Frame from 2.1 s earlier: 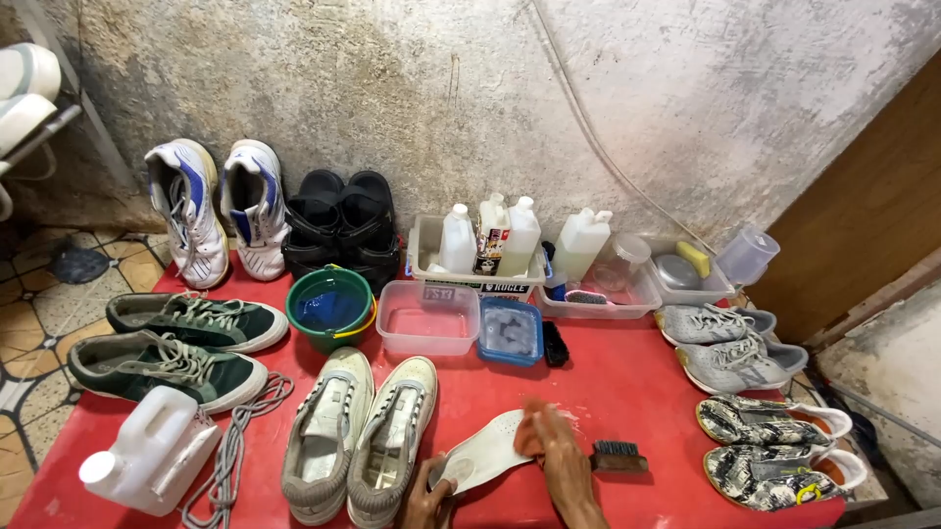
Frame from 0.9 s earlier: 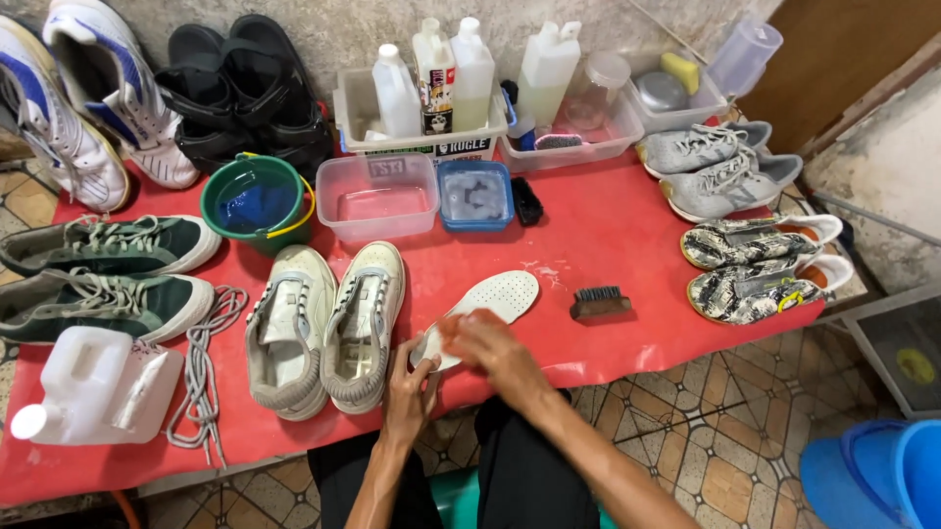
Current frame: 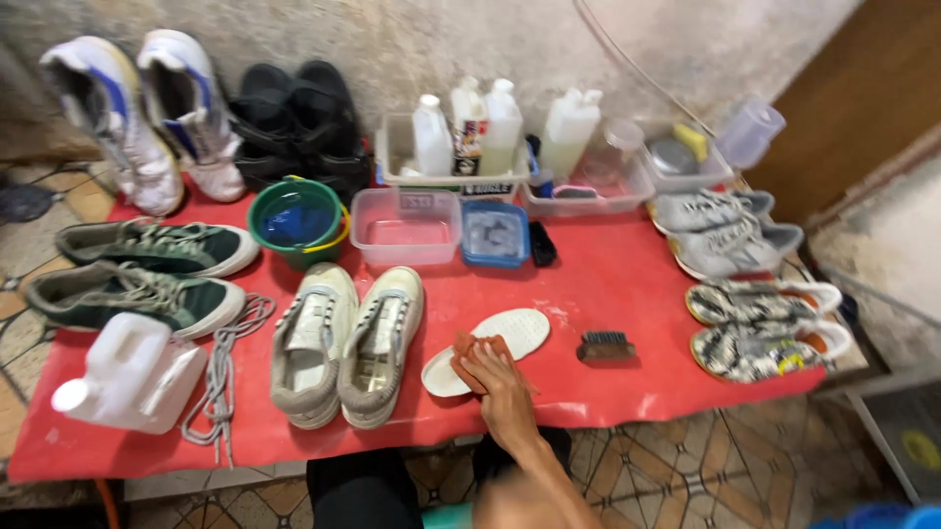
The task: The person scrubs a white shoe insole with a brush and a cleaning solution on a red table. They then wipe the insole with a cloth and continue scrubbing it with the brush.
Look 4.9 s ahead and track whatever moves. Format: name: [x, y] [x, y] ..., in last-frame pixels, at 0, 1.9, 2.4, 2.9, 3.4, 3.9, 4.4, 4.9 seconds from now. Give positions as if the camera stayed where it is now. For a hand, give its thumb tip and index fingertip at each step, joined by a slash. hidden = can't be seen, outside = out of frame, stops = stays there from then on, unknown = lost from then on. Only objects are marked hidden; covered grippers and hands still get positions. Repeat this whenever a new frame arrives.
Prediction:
white shoe insole: [487, 351] [493, 347] [492, 350] [479, 357] [478, 358] [483, 358] [485, 360] [491, 375]
orange cloth: [479, 359] [488, 354] [489, 358] [505, 357] [524, 346] [566, 346] [657, 324] [657, 324]
right hand: [496, 388]/[464, 359] [504, 397]/[468, 357] [505, 398]/[469, 357] [511, 365]/[496, 349] [524, 365]/[502, 326] [581, 353]/[563, 339] [589, 346]/[584, 348] [527, 391]/[522, 376]

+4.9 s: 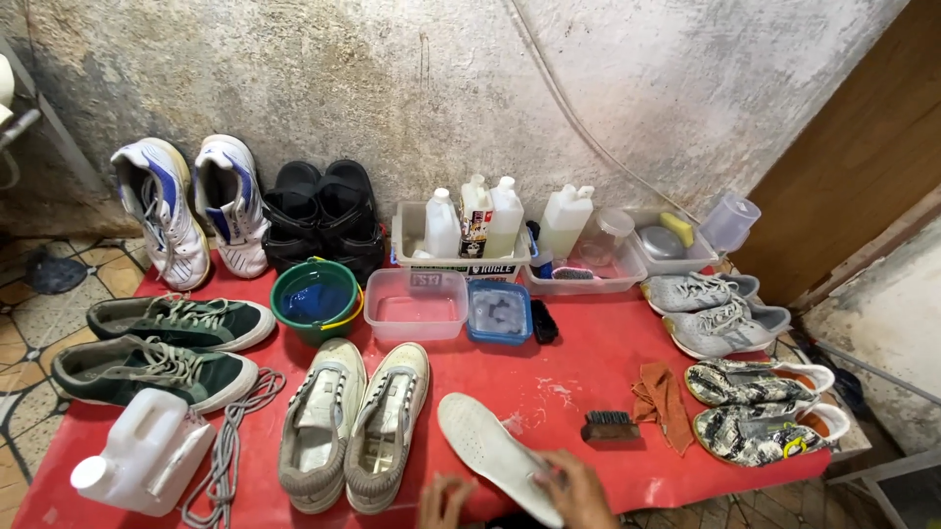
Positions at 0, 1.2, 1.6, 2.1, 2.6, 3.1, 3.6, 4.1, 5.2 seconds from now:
white shoe insole: [497, 456] [490, 436] [491, 438] [490, 437] [492, 437] [492, 437] [491, 438] [484, 438] [483, 436]
wooden scrub brush with dark bristles: [610, 428] [573, 376] [505, 306] [495, 296] [507, 308] [512, 317] [519, 311] [492, 383] [508, 422]
left hand: [501, 517]/[477, 484] [476, 477]/[463, 437] [476, 474]/[463, 442] [476, 472]/[464, 442] [475, 471]/[464, 443] [474, 473]/[463, 441] [477, 471]/[465, 444] [477, 466]/[463, 438] [471, 471]/[462, 436]
right hand: [533, 473]/[528, 457] [555, 400]/[587, 366] [490, 321]/[508, 294] [483, 307]/[499, 283] [496, 325]/[516, 301] [500, 335]/[523, 315] [504, 335]/[528, 313] [480, 408]/[496, 371] [495, 451]/[500, 410]

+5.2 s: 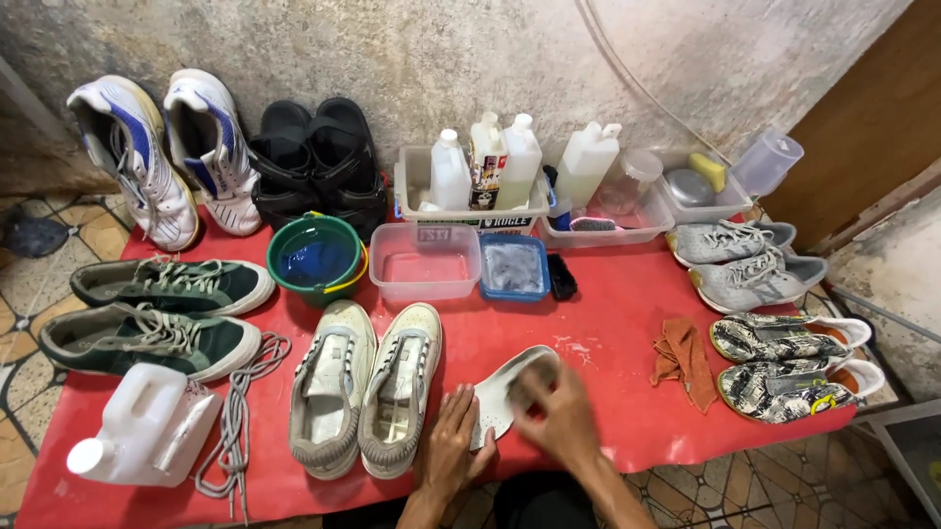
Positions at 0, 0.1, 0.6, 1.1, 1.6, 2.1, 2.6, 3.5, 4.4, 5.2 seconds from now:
right hand: [513, 412]/[518, 371] [508, 414]/[515, 374] [512, 399]/[527, 363] [504, 390]/[521, 355] [502, 396]/[514, 358] [494, 398]/[508, 360] [520, 404]/[527, 362] [509, 411]/[523, 368] [513, 395]/[528, 356] [512, 391]/[526, 358]

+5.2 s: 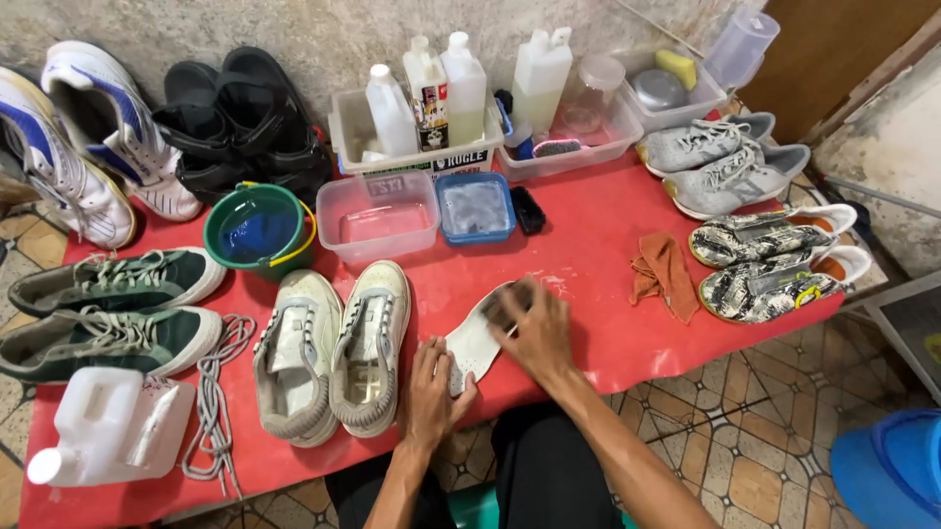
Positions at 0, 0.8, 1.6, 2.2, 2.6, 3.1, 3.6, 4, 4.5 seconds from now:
wooden scrub brush with dark bristles: [507, 306] [503, 306] [500, 304] [511, 326] [516, 325] [502, 334] [493, 330] [512, 298] [507, 302]
right hand: [488, 332]/[498, 297] [479, 332]/[491, 296] [483, 332]/[493, 295] [495, 359]/[497, 327] [500, 346]/[511, 307] [488, 348]/[499, 311] [480, 349]/[489, 309] [488, 326]/[501, 286] [486, 327]/[497, 292]

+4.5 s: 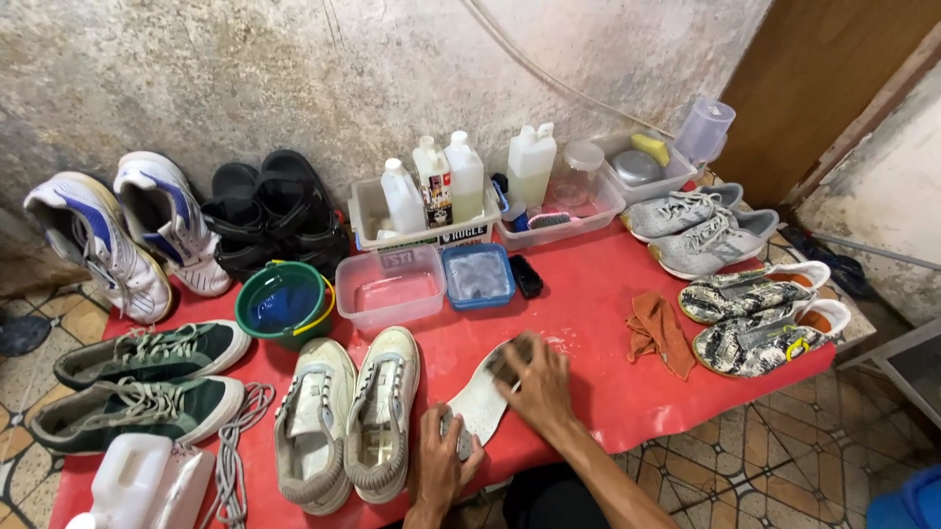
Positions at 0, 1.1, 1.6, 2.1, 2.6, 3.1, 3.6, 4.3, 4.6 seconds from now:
wooden scrub brush with dark bristles: [512, 361] [502, 363] [499, 370] [488, 382] [495, 385] [506, 364] [501, 365] [501, 401] [498, 407]
right hand: [492, 387]/[501, 352] [484, 389]/[491, 353] [482, 392]/[489, 355] [484, 399]/[485, 365] [484, 402]/[494, 364] [489, 389]/[495, 354] [482, 390]/[491, 356] [489, 426]/[487, 386] [491, 431]/[484, 388]

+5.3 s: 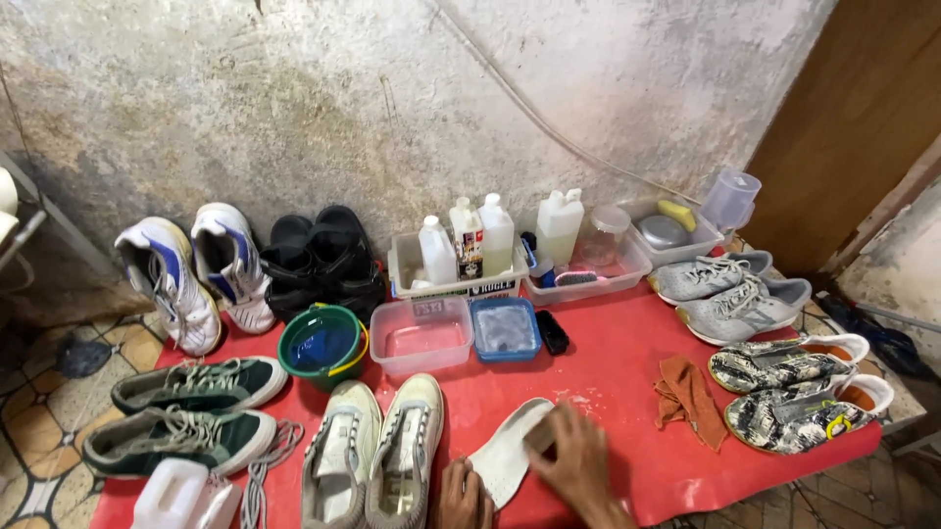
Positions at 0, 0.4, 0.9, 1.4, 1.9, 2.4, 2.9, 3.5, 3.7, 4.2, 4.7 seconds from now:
wooden scrub brush with dark bristles: [545, 431] [536, 445] [553, 429] [531, 462] [519, 477] [543, 439] [550, 427] [549, 429] [534, 447] [524, 459] [539, 433]
right hand: [523, 456]/[540, 417] [519, 466]/[530, 434] [525, 456]/[541, 421] [517, 484]/[534, 438] [513, 498]/[518, 454] [520, 464]/[534, 432] [527, 459]/[540, 426] [522, 456]/[535, 423] [522, 468]/[531, 435] [516, 479]/[523, 438] [519, 457]/[532, 427]

